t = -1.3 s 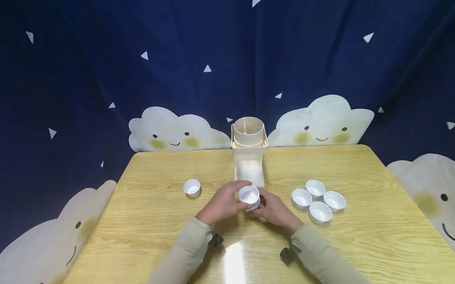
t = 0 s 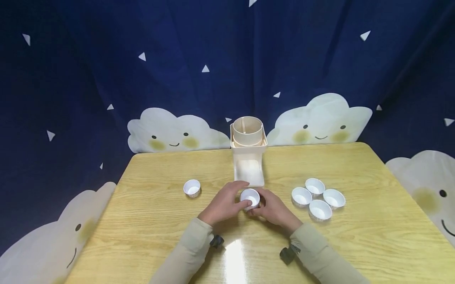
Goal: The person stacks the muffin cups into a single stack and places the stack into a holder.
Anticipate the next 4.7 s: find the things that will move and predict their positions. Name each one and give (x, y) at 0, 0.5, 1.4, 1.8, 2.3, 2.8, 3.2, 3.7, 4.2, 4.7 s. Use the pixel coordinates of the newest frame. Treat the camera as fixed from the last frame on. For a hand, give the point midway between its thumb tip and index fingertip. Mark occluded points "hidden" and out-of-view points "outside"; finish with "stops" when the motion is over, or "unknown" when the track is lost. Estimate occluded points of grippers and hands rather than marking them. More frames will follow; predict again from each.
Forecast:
white muffin cup: (192, 188) (192, 188) (192, 188) (192, 188) (192, 188) (191, 188) (191, 188) (194, 188) (205, 189) (217, 190)
left hand: (252, 193) (238, 181) (194, 179) (194, 185) (194, 186) (193, 188) (195, 189) (198, 188) (207, 190) (220, 192)

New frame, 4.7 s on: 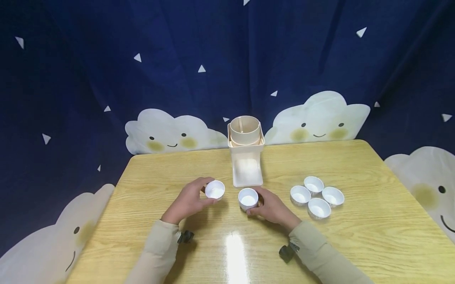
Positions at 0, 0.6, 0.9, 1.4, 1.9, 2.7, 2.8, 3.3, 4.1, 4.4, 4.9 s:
white muffin cup: (215, 190) (227, 189) (235, 189) (243, 192) (247, 195) stops
left hand: (218, 192) (230, 190) (238, 191) (246, 193) (249, 196) (250, 195) (249, 194) (248, 195) (249, 195) (252, 198) (251, 198)
right hand: (248, 201) (248, 200) (248, 201) (247, 201) (248, 201) (247, 200) (247, 200) (247, 201) (264, 195) (267, 195) (279, 196)

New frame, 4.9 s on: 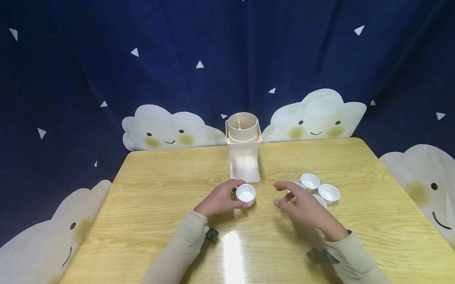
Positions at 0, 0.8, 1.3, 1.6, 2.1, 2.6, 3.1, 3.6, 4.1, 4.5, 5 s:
right hand: (276, 192) (328, 179) (349, 181) (356, 182) (356, 185) (347, 191) (341, 191) (337, 192) (334, 192) stops

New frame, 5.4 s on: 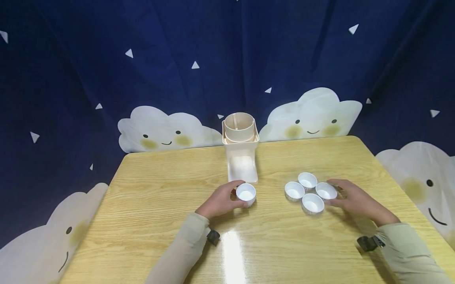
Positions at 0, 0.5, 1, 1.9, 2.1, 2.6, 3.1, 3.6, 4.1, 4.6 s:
white muffin cup: (326, 192) (326, 191) (326, 192) (334, 186) (335, 185) (330, 182) (317, 182) (304, 184) (295, 185) (284, 184)

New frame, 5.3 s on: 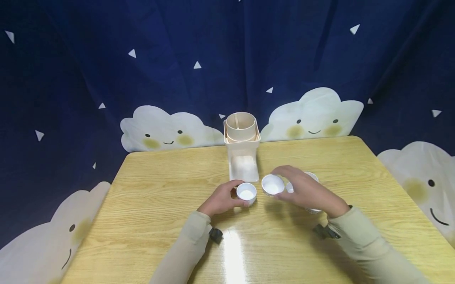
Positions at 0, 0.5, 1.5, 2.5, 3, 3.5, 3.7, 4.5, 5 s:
white muffin cup: (272, 185) (263, 185) (252, 185) (246, 189) stops
right hand: (275, 185) (265, 185) (256, 186) (248, 189) (249, 189) (249, 190) (249, 189) (250, 188) (253, 186)

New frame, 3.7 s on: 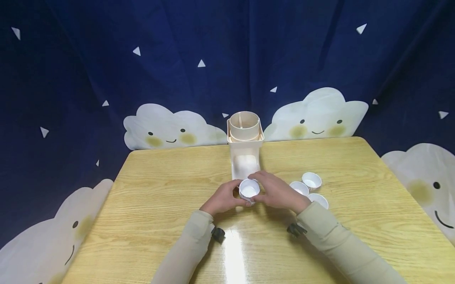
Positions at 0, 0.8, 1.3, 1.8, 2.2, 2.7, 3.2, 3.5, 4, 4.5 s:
right hand: (252, 189) (253, 188) (256, 186) (267, 177) (276, 174) (293, 174) (312, 180) (319, 183) (322, 189) (322, 190)

